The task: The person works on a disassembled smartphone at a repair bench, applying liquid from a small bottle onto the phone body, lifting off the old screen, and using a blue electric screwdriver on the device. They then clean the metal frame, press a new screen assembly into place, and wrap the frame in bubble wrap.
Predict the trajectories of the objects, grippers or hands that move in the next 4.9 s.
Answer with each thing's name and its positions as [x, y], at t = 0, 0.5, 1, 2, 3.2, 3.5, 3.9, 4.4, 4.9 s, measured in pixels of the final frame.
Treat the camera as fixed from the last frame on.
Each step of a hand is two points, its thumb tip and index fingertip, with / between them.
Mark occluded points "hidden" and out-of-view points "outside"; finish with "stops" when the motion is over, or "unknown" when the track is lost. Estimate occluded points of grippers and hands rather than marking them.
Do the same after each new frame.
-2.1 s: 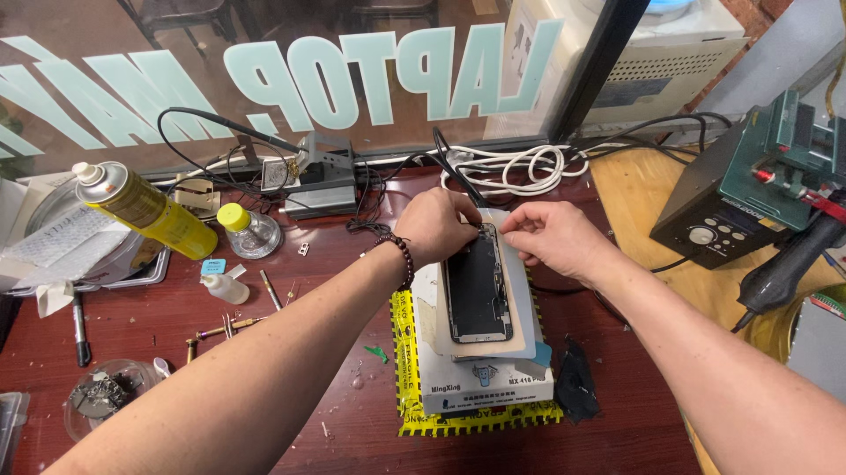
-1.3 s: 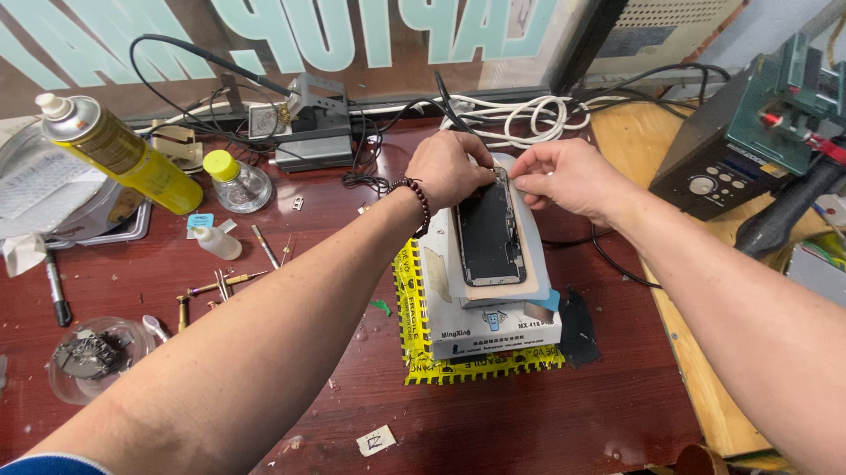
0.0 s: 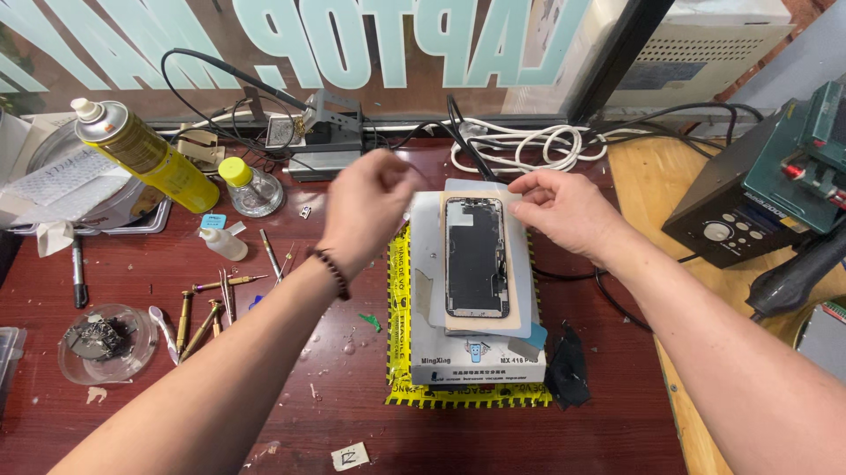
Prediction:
small translucent dropper bottle: [226, 244] [211, 249] [403, 230] [458, 229] [339, 249] [336, 271] [368, 238] [426, 253] [431, 258]
left hand: [406, 185]/[399, 174] [232, 257]/[208, 245] [404, 250]/[397, 213] [432, 238]/[456, 210] [351, 259]/[334, 234] [344, 278]/[329, 258] [372, 260]/[367, 220] [421, 270]/[426, 235] [423, 273]/[433, 243]
right hand: [515, 208]/[512, 198] [506, 234]/[504, 225] [510, 239]/[508, 233] [508, 240]/[503, 233] [509, 240]/[507, 236] [511, 239]/[507, 237] [512, 245]/[507, 243] [514, 264]/[510, 259] [512, 267]/[508, 261]

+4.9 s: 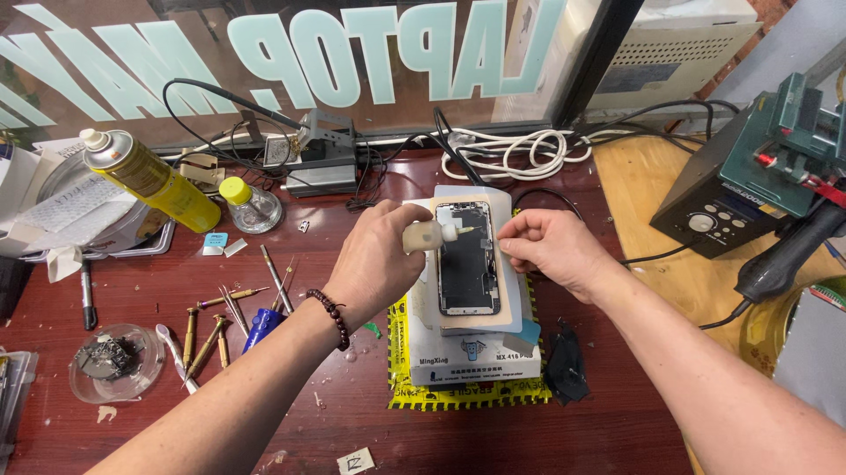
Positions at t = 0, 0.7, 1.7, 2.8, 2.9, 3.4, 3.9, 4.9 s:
small translucent dropper bottle: [426, 236] [427, 244] [433, 256] [435, 277] [436, 278] [439, 281] [444, 278] [451, 273]
left hand: [418, 249]/[427, 222] [416, 259]/[426, 231] [417, 271]/[435, 241] [409, 291]/[438, 259] [411, 295]/[438, 262] [412, 295]/[440, 264] [417, 291]/[446, 259] [429, 283]/[458, 252]
right hand: [504, 246]/[500, 242] [506, 247]/[503, 245] [511, 261]/[507, 260] [512, 275]/[505, 273] [512, 277]/[506, 273] stops

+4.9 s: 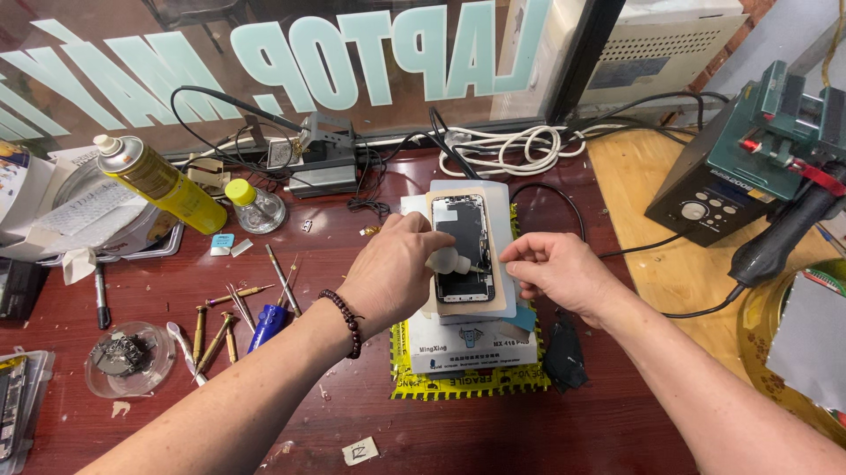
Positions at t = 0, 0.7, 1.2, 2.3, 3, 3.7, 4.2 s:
small translucent dropper bottle: [446, 261] [443, 261] [345, 255] hidden hidden hidden hidden
left hand: [424, 271]/[452, 241] [423, 269]/[445, 240] [351, 268]/[339, 245] [461, 200]/[468, 193] [471, 199]/[473, 190] stops
right hand: [508, 269]/[501, 265] [508, 269]/[502, 267] [504, 267]/[501, 267] [508, 267]/[506, 265] [509, 275]/[503, 272] [509, 280]/[503, 278] [510, 284]/[504, 283]

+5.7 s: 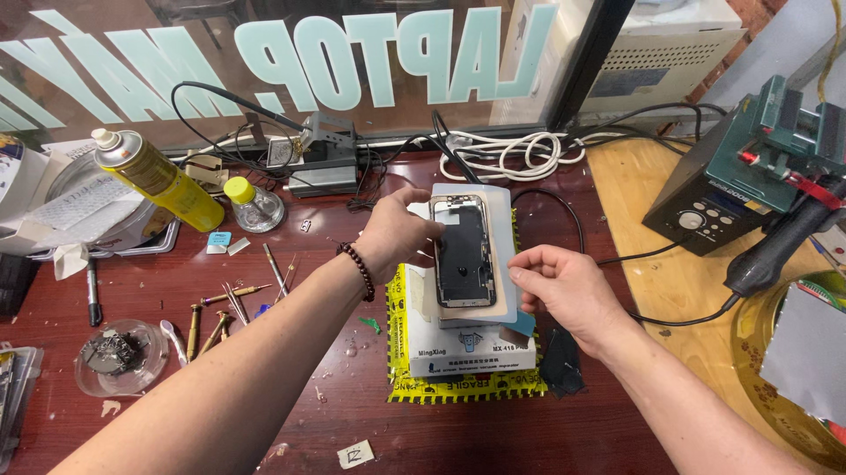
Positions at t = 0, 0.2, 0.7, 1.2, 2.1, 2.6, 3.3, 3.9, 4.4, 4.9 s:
thin rectangular phone bezel frame: [463, 251] [466, 247] [508, 245] [528, 248] [533, 255] [539, 258] [542, 215] [392, 237] [350, 267] [271, 258]
left hand: [443, 229]/[432, 200] [455, 216]/[449, 214] [532, 205]/[518, 214] [469, 228]/[456, 235] [447, 277]/[426, 280] [447, 278]/[427, 276] [466, 245]/[476, 242] [364, 266]/[375, 262] [323, 291]/[329, 287] [249, 285]/[254, 280]
right hand: [514, 273]/[508, 270] [520, 274]/[514, 270] [549, 255]/[535, 259] [547, 260]/[544, 272] [556, 269]/[554, 281] [562, 275]/[560, 288] [583, 240]/[571, 248] [547, 243]/[542, 242] [556, 236]/[555, 232] [347, 269]/[347, 269]

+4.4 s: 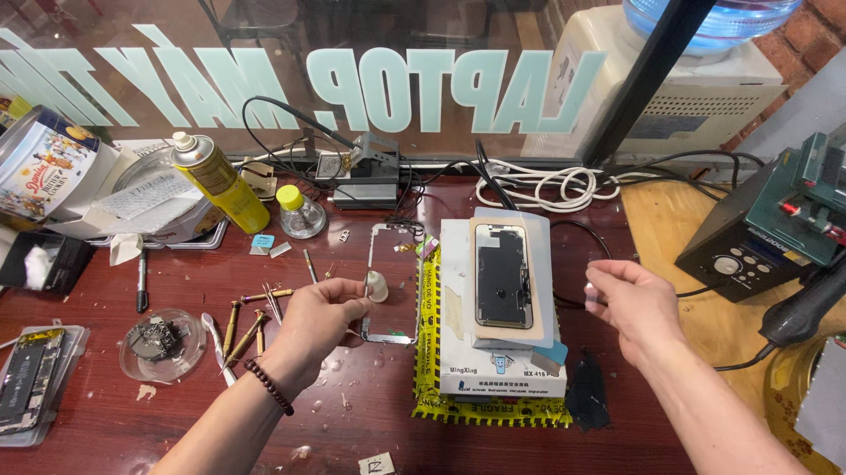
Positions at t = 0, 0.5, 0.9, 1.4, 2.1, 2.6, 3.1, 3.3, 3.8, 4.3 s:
small translucent dropper bottle: [377, 286] [377, 286] [377, 286] [377, 286] [355, 206] [358, 218] stops
thin rectangular phone bezel frame: [394, 282] [320, 267] [326, 299] [390, 278] [449, 243] [517, 231] [463, 248] [435, 255] [377, 284] [376, 301]
left hand: [368, 302]/[373, 299] [297, 290]/[302, 285] [301, 320]/[307, 316] [339, 300]/[351, 272] [361, 220]/[357, 204] [342, 212]/[338, 204] [429, 242]/[434, 245] [409, 255]/[412, 261] [356, 291]/[355, 288] [353, 293]/[352, 287]
right hand: [592, 272]/[591, 268] [396, 284]/[395, 284] [387, 294]/[391, 285] [414, 255]/[412, 260] [487, 222]/[480, 230] [561, 211]/[550, 215] [496, 220]/[488, 232] [534, 222]/[521, 229] [560, 266]/[550, 262] [560, 276]/[552, 273]

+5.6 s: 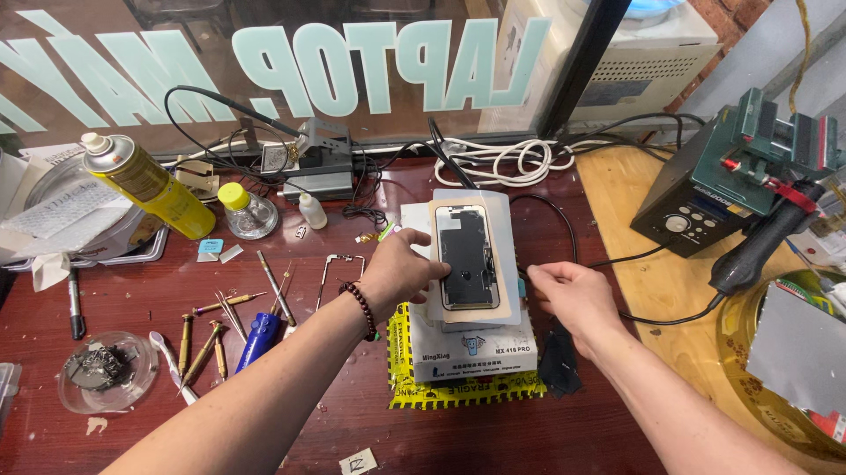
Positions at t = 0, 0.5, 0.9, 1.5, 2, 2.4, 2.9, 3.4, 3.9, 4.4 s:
black smartphone screen panel: [467, 257] [467, 257] [467, 257] [467, 255] [466, 255] [477, 236] [474, 237] [456, 236] [451, 217] [452, 219]
translucent white plastic sheet: [504, 257] [504, 257] [504, 257] [504, 253] [502, 250] [511, 227] [512, 232] [497, 237] [494, 247] [493, 248]
left hand: [449, 271]/[430, 245] [450, 271]/[429, 242] [444, 275]/[428, 244] [453, 262]/[426, 235] [450, 236]/[428, 227] [459, 224]/[440, 223] [458, 242]/[450, 177] [423, 197]/[415, 193] [396, 195]/[402, 192] [400, 195]/[401, 189]
right hand: [531, 274]/[531, 276] [528, 316]/[519, 335] [527, 322]/[515, 345] [495, 240]/[496, 244] [488, 197]/[487, 202] [501, 169]/[493, 170] [503, 181]/[490, 182] [501, 190]/[495, 195] [517, 193]/[502, 198] [521, 211]/[498, 220]

